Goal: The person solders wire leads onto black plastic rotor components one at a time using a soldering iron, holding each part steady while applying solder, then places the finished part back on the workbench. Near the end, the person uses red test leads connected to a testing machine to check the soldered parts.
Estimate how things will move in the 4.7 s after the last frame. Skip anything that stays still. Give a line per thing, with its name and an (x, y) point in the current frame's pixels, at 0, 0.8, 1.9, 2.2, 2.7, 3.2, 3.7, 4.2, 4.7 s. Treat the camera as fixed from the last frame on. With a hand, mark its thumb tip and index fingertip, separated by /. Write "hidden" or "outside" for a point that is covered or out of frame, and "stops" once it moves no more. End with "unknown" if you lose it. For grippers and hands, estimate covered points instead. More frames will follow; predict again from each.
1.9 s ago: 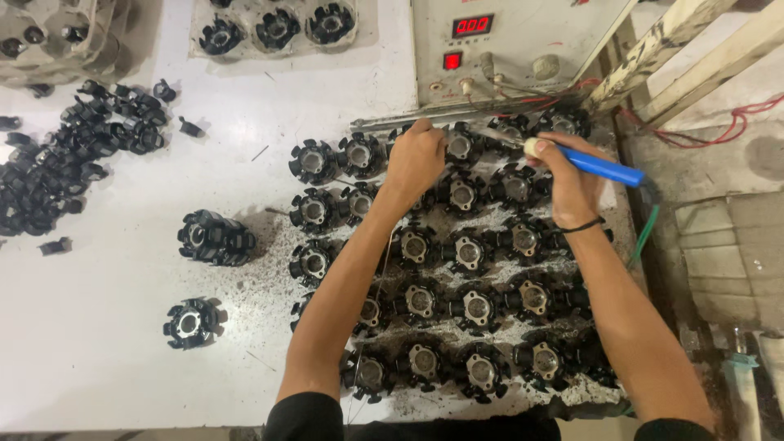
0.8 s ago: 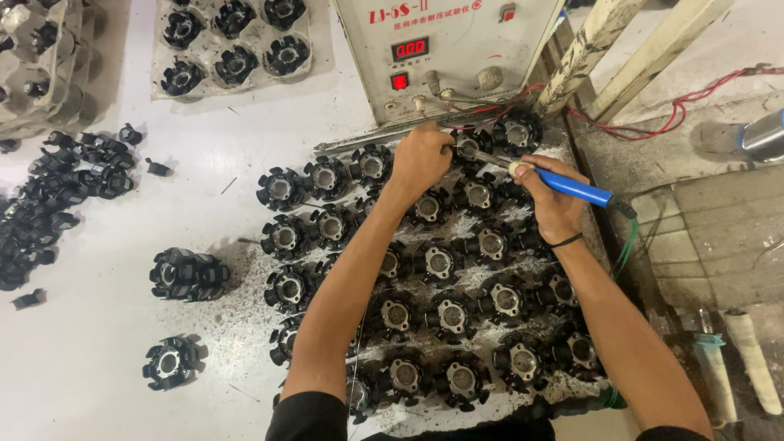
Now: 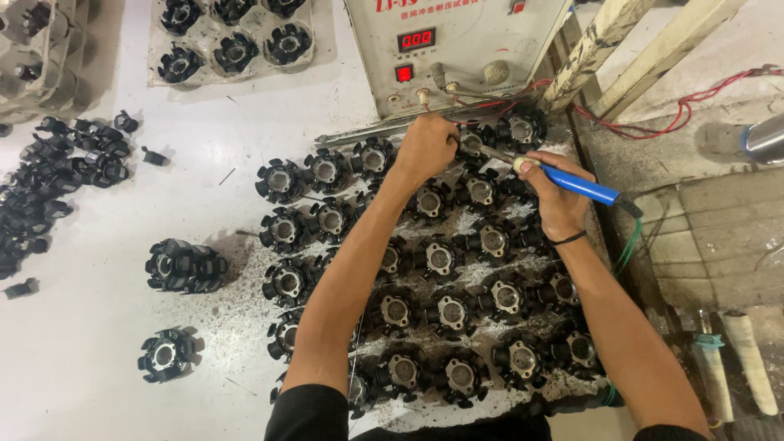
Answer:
blue-handled soldering iron: (551, 174) (554, 173) (586, 168) (566, 225) (565, 220) (568, 216) (565, 217) (606, 253) (582, 274)
thin length of solder wire: (360, 333) (361, 332) (371, 310) (367, 331) (367, 330) (366, 330) (366, 333) (357, 366) (346, 401)
left hand: (450, 139)/(456, 136) (453, 140)/(458, 138) (455, 143)/(454, 139) (459, 196)/(460, 185) (460, 185)/(464, 182) (460, 184)/(463, 182) (459, 185)/(462, 182) (466, 226)/(466, 217) (468, 232)/(474, 226)
right hand: (526, 165)/(528, 152) (529, 163)/(530, 152) (561, 157)/(561, 147) (541, 219)/(544, 204) (542, 212)/(541, 199) (545, 208)/(544, 197) (546, 209)/(543, 198) (580, 244)/(580, 230) (559, 266)/(560, 250)

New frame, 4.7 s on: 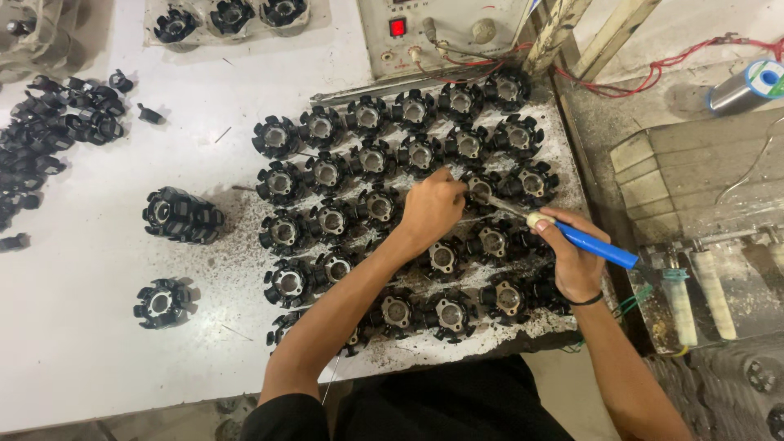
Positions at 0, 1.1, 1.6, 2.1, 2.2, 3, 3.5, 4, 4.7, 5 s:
blue-handled soldering iron: (564, 230) (570, 229) (603, 235) (585, 293) (584, 293) (590, 281) (589, 282) (635, 293) (601, 375) (601, 370)
left hand: (457, 196)/(463, 191) (461, 199)/(464, 194) (463, 189)/(464, 184) (470, 246)/(473, 236) (467, 247)/(473, 238) (473, 246)/(475, 244) (470, 249)/(474, 243) (467, 248)/(466, 240) (482, 313)/(485, 305) (479, 316)/(484, 308)
right hand: (543, 223)/(543, 209) (551, 220)/(549, 207) (581, 226)/(579, 213) (563, 284)/(563, 270) (563, 284)/(564, 269) (568, 277)/(564, 261) (569, 276)/(566, 261) (615, 285)/(605, 266) (579, 359)/(574, 345) (578, 356)/(574, 341)

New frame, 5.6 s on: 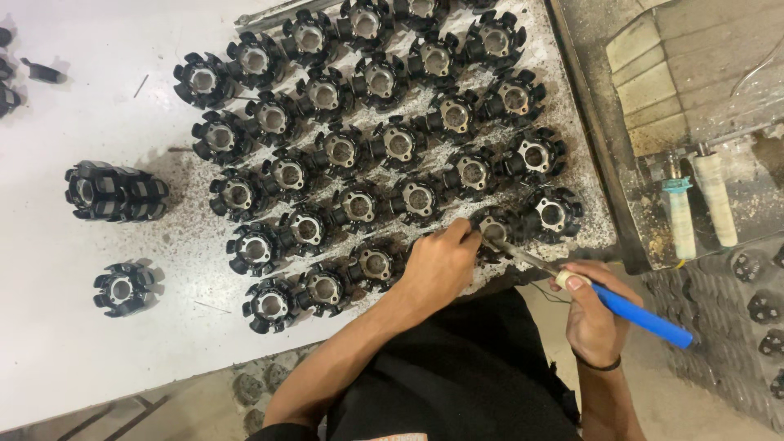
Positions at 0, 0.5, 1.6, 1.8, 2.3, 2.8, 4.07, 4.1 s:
blue-handled soldering iron: (598, 294) (601, 292) (634, 309) (633, 309) (635, 309) (639, 307) (615, 231) (615, 231)
left hand: (467, 255)/(473, 242) (467, 247)/(482, 230) (507, 232)/(520, 226) (518, 231)/(522, 227) (516, 231)/(524, 228) (517, 230)/(524, 225) (497, 171)/(504, 162) (496, 170)/(504, 162)
right hand: (577, 280)/(572, 267) (579, 279)/(573, 269) (616, 290)/(613, 281) (616, 289)/(613, 282) (616, 288)/(611, 282) (624, 286)/(617, 280) (599, 216)/(596, 207) (598, 215)/(595, 207)

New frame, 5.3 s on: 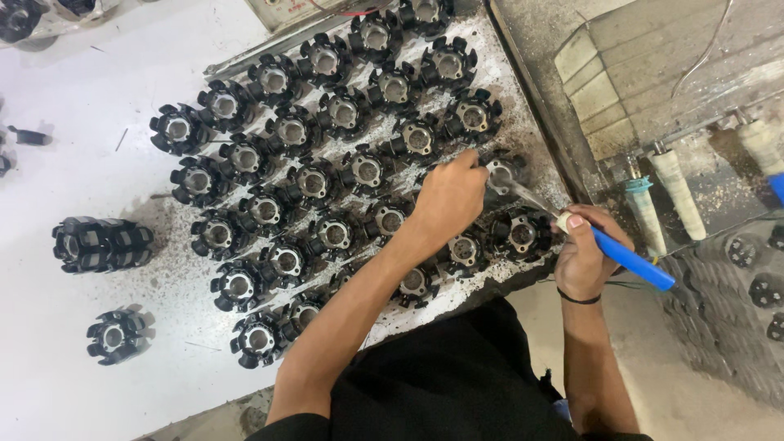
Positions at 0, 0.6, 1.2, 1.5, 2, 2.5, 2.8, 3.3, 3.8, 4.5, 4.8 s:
blue-handled soldering iron: (593, 235) (592, 233) (577, 163) (564, 164) (562, 165) (563, 165) (565, 164) (578, 166) (542, 102) (537, 111) (538, 111)
thin length of solder wire: hidden (375, 325) (365, 280) (363, 286) (368, 284) (374, 285) (377, 284) (383, 273) (367, 234) stops
left hand: (475, 183)/(479, 182) (476, 180)/(480, 176) (466, 124)/(462, 105) (446, 132)/(451, 122) (450, 130)/(452, 129) (451, 127)/(453, 130) (451, 128)/(453, 132) (453, 124)/(455, 123) (444, 18)/(454, 9) (429, 80)/(434, 76) (426, 83)/(434, 76)
right hand: (575, 221)/(571, 211) (576, 219)/(571, 209) (554, 149)/(552, 140) (540, 153)/(541, 142) (541, 152)/(540, 144) (542, 153)/(543, 144) (545, 152)/(544, 143) (556, 151)/(554, 143) (519, 89)/(518, 80) (515, 99)/(514, 90) (517, 98)/(513, 93)

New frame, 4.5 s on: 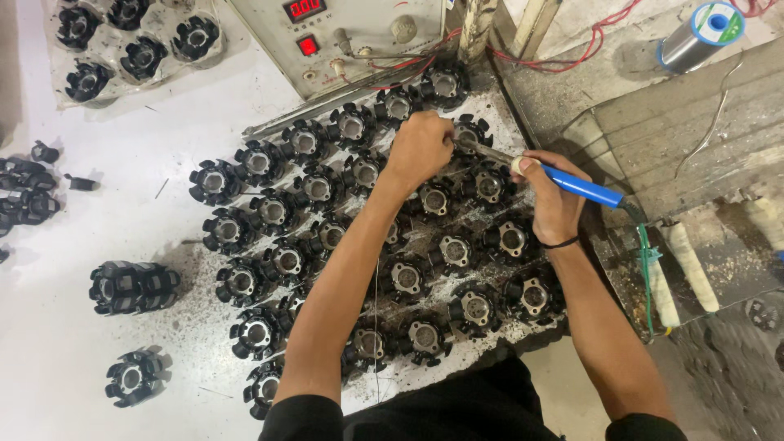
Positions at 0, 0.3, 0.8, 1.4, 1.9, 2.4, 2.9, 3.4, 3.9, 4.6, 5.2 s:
blue-handled soldering iron: (548, 174) (548, 174) (553, 173) (550, 173) (521, 114) (518, 127) (524, 126) (524, 128) (524, 127) (523, 126) (564, 142)
thin length of solder wire: (377, 282) (381, 281) (386, 281) (388, 284) (387, 204) (368, 259) (371, 259) (379, 256) (378, 255) (383, 257) (342, 275)
left hand: (446, 140)/(450, 136) (442, 143)/(450, 137) (447, 140)/(451, 138) (450, 136)/(450, 136) outside (422, 99)/(427, 91) (426, 94)/(430, 89) (427, 92)/(431, 90) (426, 97)/(430, 95) (427, 93)/(427, 91) (379, 114)/(378, 101)
right hand: (527, 162)/(525, 154) (528, 162)/(524, 156) (532, 161)/(530, 153) (531, 160)/(528, 153) (502, 102)/(502, 95) (501, 116)/(501, 109) (506, 114)/(502, 107) (506, 115)/(502, 112) (507, 113)/(503, 111) (505, 112)/(502, 107) (540, 129)/(541, 114)

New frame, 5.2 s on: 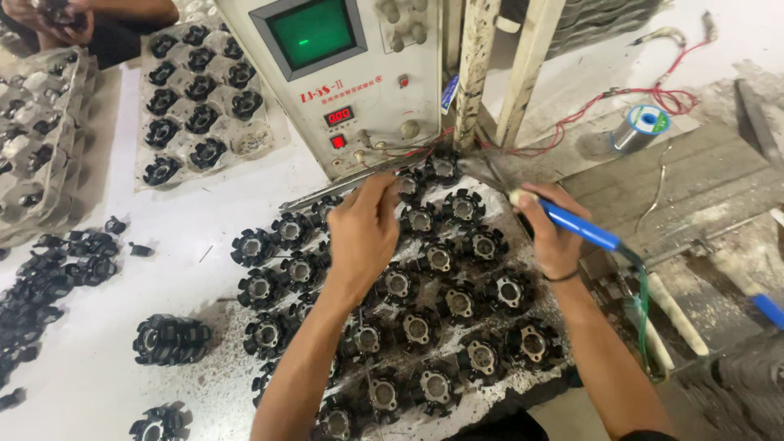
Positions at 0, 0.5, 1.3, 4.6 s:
blue-handled soldering iron: (546, 209) (757, 361) hidden (705, 298)
thin length of solder wire: (360, 321) (350, 361) (335, 418) hidden
red test leads: (576, 120) (576, 120) hidden (688, 58)
left hand: (392, 187)/(392, 178) (280, 379)/(283, 363) (329, 438)/(325, 418) (308, 364)/(283, 340)
right hand: (525, 200)/(524, 188) (768, 343)/(748, 330) (358, 410)/(340, 407) outside

